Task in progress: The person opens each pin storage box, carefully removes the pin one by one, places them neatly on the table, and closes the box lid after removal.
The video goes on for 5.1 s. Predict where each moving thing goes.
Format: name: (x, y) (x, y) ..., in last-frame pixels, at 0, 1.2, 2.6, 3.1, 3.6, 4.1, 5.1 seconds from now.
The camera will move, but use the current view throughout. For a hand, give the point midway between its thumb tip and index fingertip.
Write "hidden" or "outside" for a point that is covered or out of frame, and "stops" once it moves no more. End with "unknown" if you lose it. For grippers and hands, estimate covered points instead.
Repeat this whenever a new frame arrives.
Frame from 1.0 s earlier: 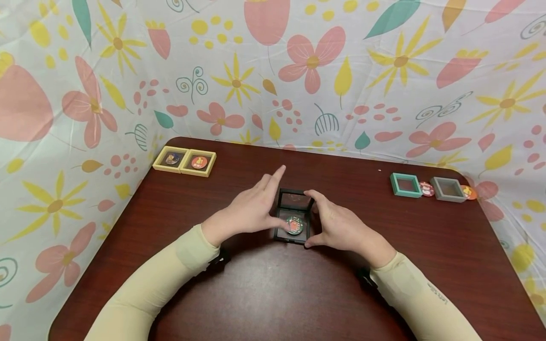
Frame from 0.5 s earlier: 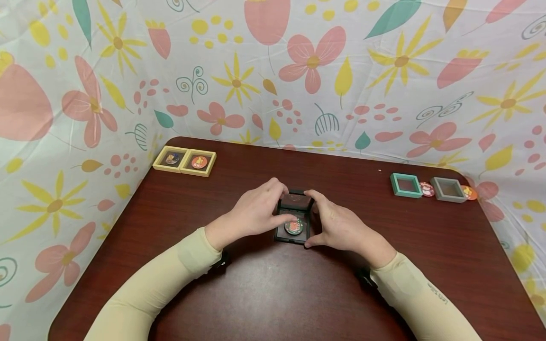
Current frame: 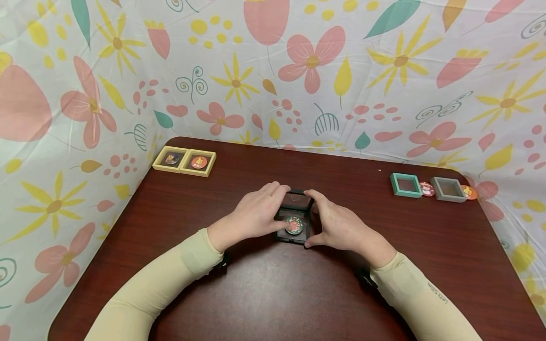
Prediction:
dark round pin with pink center: (293, 226) (293, 226) (293, 225) (305, 231) (337, 203) (373, 184) (381, 181)
right hand: (314, 218) (315, 210) (302, 230) (313, 232) (345, 206) (379, 186) (389, 183)

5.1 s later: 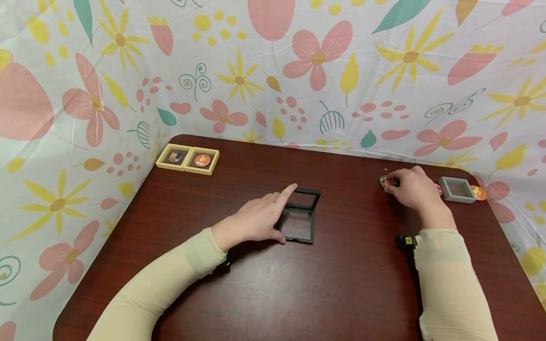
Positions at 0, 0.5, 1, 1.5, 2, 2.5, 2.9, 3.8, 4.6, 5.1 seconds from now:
right hand: (396, 183) (396, 182) (391, 178) (358, 176) (331, 189) (324, 194) (322, 196) (315, 218) (312, 225) (312, 226)

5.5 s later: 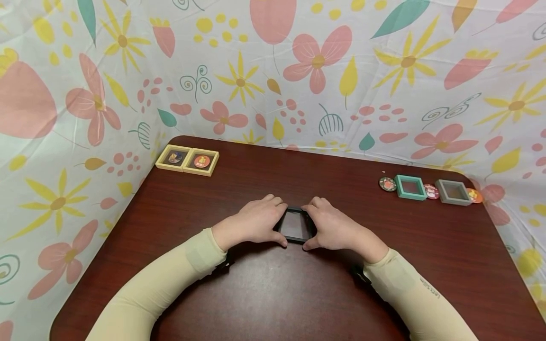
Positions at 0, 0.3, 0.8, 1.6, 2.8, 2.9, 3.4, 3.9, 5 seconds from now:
black pin box: (294, 225) (293, 225) (293, 225) (293, 224) (304, 219) (312, 212) (353, 181) (362, 177) (364, 177)
yellow pin box: (201, 162) (201, 162) (201, 162) (206, 163) (206, 162) (206, 163) (205, 162) (206, 162) (233, 168)
red-orange round pin: (202, 162) (202, 162) (202, 162) (202, 162) (202, 162) (202, 162) (202, 162) (202, 162) (233, 167)
left hand: (296, 227) (295, 226) (289, 216) (219, 162) (216, 165) (216, 165) (217, 165) (216, 165) (246, 172)
right hand: (311, 227) (309, 227) (310, 227) (310, 227) (319, 219) (327, 212) (368, 181) (377, 178) (377, 179)

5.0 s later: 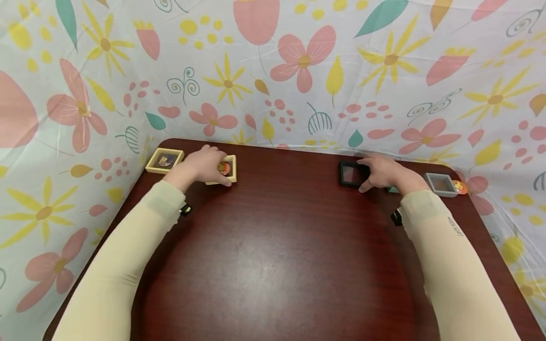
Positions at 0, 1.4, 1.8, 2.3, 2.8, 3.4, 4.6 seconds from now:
yellow pin box: (223, 170) (295, 228) (293, 228) (291, 230) stops
red-orange round pin: (224, 169) (294, 228) (291, 227) (289, 230) (289, 230) stops
left hand: (237, 172) (301, 235) (295, 230) (293, 229) (292, 229) (291, 230) (290, 235)
right hand: (367, 175) (367, 175) (366, 175) (366, 173) (354, 171) (315, 214) (308, 235)

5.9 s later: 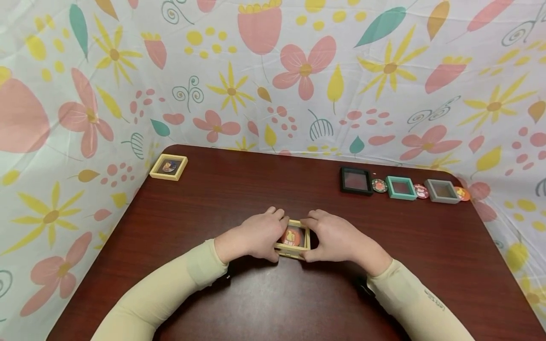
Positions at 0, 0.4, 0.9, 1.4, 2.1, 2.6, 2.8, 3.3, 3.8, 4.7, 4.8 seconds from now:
left hand: (291, 239) (291, 237) (293, 235) (295, 230) stops
right hand: (311, 240) (310, 234) (314, 227) (319, 217) (319, 212) (323, 203) (320, 207) (301, 238) (300, 244) stops

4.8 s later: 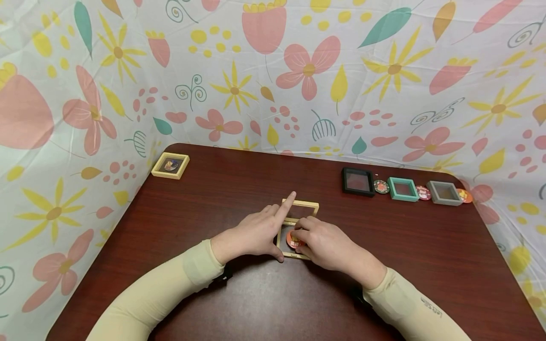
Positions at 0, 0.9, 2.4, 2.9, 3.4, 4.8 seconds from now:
red-orange round pin: (294, 239) (358, 195) (475, 221) hidden hidden (479, 227)
right hand: (304, 244) (366, 199) (489, 223) unknown

